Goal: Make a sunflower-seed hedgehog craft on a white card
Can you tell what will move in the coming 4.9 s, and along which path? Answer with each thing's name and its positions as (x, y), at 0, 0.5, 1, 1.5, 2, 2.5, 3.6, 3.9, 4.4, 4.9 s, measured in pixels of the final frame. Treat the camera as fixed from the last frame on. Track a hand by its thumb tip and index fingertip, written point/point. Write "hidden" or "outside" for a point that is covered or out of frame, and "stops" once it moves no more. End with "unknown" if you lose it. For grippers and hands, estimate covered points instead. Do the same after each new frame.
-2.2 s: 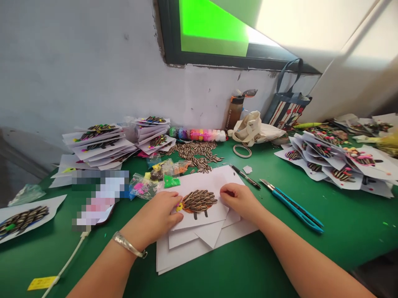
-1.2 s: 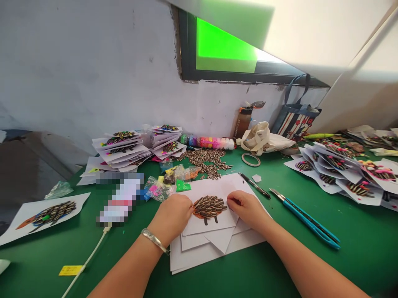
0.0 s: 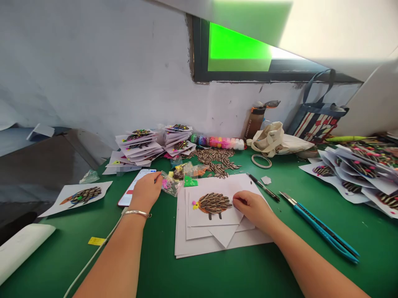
clear plastic bag of yellow clay: (178, 171) (178, 171) (178, 171) (178, 167) (178, 162) (178, 157) (207, 181) (209, 182) (203, 177) (186, 169)
left hand: (161, 177)/(161, 174) (161, 177)/(162, 174) (158, 175)/(162, 174) (181, 165)/(179, 167) (184, 168)/(182, 164) (173, 157)/(173, 156) (210, 184)/(209, 196) (212, 187)/(208, 199) (205, 182)/(204, 193) (190, 175)/(186, 188)
right hand: (237, 200)/(233, 204) (237, 201)/(234, 205) (227, 177)/(227, 183) (229, 181)/(228, 188) (229, 181)/(229, 189) (227, 182)/(225, 188) (211, 187)/(210, 191) (212, 191)/(221, 198) (216, 186)/(213, 190) (221, 182)/(218, 186)

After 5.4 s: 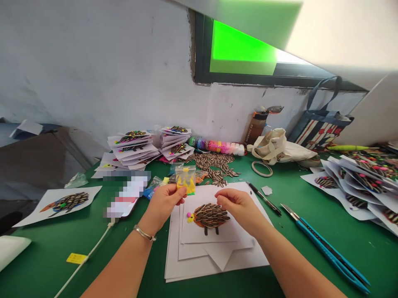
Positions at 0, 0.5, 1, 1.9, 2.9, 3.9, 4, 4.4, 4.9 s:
clear plastic bag of yellow clay: (185, 180) (206, 200) (206, 199) (210, 207) (209, 211) (204, 212) stops
left hand: (189, 187)/(186, 197) (211, 206)/(207, 217) (210, 205)/(209, 216) (217, 210)/(216, 216) (214, 208)/(209, 218) (212, 209)/(199, 217) (212, 210)/(205, 217) (211, 211)/(200, 220) (213, 213)/(208, 220)
right hand: (218, 197)/(215, 202) (212, 207)/(221, 216) (212, 205)/(216, 216) (209, 208)/(212, 211) (208, 209)/(217, 216) (211, 202)/(213, 207) (212, 201)/(212, 206) (211, 204)/(212, 212) (211, 211)/(219, 214)

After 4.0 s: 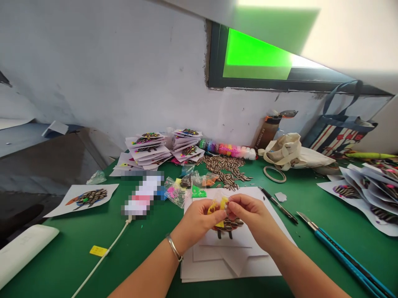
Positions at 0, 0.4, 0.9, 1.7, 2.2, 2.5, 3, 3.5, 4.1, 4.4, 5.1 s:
clear plastic bag of yellow clay: (218, 211) (218, 213) (219, 212) (218, 209) (220, 213) (239, 190) (227, 196) (219, 193) (218, 204) stops
left hand: (230, 211)/(222, 219) (227, 213)/(217, 221) (231, 214)/(224, 221) (225, 206)/(219, 223) (226, 208)/(225, 221) (216, 196)/(208, 185) (228, 207)/(230, 211) (216, 194)/(207, 178) (222, 203)/(218, 209) (224, 204)/(221, 209) (226, 205)/(221, 209)
right hand: (228, 203)/(227, 207) (228, 205)/(228, 213) (229, 212)/(236, 216) (233, 216)/(233, 217) (234, 222)/(236, 219) (235, 200)/(240, 204) (231, 210)/(234, 213) (230, 203)/(234, 207) (225, 219)/(223, 200) (225, 210)/(223, 205) (223, 215)/(222, 206)

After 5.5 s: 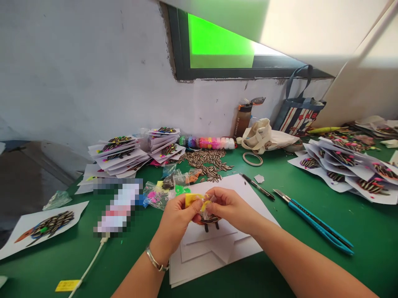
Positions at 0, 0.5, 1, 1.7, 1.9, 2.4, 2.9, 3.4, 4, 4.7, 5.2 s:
clear plastic bag of yellow clay: (198, 203) (197, 200) (200, 203) (200, 203) (202, 203) (190, 195) (190, 195) (186, 193) (185, 193) (184, 193) (181, 192)
left hand: (205, 200)/(203, 205) (205, 199)/(203, 201) (208, 202)/(207, 205) (208, 201)/(207, 205) (209, 202)/(207, 206) (198, 193)/(194, 198) (197, 193)/(193, 197) (194, 191)/(189, 196) (193, 191)/(189, 195) stops
right hand: (205, 206)/(205, 203) (211, 200)/(204, 189) (214, 205)/(207, 205) (214, 204)/(210, 203) (216, 205)/(211, 205) (213, 194)/(211, 195) (215, 189)/(214, 189) (216, 187)/(214, 191) (214, 192)/(212, 196) (212, 201)/(215, 204) (214, 203)/(212, 204)

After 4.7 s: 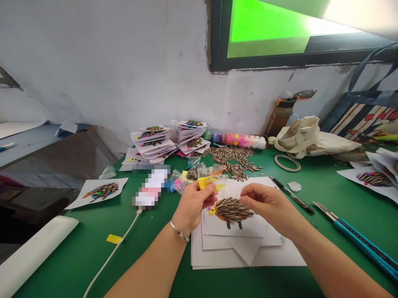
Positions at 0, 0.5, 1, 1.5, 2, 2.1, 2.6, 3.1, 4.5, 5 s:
clear plastic bag of yellow clay: (210, 184) (208, 183) (209, 182) (208, 181) (209, 181) (208, 181) (208, 182) (210, 182) (193, 171) (192, 169)
clear plastic bag of green clay: hidden hidden hidden hidden hidden hidden hidden hidden (197, 185) (218, 192)
small yellow clay ball: hidden (237, 198) (244, 198) (236, 203) (233, 206) (233, 206) (231, 209) stops
left hand: (218, 183)/(214, 186) (218, 182)/(213, 186) (219, 183)/(213, 184) (219, 182)/(214, 184) (219, 183)/(214, 185) (219, 183)/(213, 184) (219, 183)/(214, 185) (221, 182)/(216, 186) (188, 168)/(191, 169) (220, 186)/(218, 190)
right hand: (239, 197)/(240, 200) (240, 199)/(237, 200) (247, 199)/(240, 199) (243, 204)/(237, 210) (238, 206)/(233, 213) (238, 207)/(233, 212) (238, 204)/(235, 212) (243, 195)/(238, 200) (212, 172)/(206, 171) (235, 184)/(234, 186)

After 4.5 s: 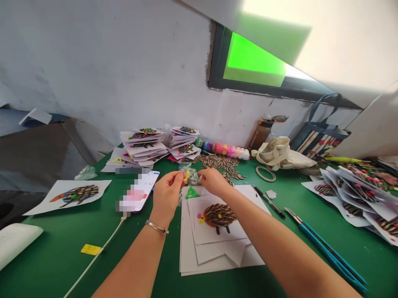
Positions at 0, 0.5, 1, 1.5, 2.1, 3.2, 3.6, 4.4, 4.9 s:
clear plastic bag of green clay: (193, 190) (211, 194) (212, 198) (214, 200) (214, 202) (214, 205) (215, 205) (218, 191) (221, 195)
left hand: (184, 173)/(185, 174) (213, 191)/(210, 196) (215, 194)/(212, 201) (213, 186)/(211, 201) (215, 190)/(214, 195) (214, 188)/(209, 205) (217, 189)/(210, 206) (219, 197)/(211, 186) (221, 203)/(224, 208)
right hand: (204, 179)/(198, 178) (227, 190)/(225, 192) (222, 201)/(228, 206) (222, 205)/(230, 211) (222, 209)/(223, 217) (222, 211)/(224, 220) (223, 208)/(226, 219) (225, 200)/(226, 204) (228, 200)/(225, 206)

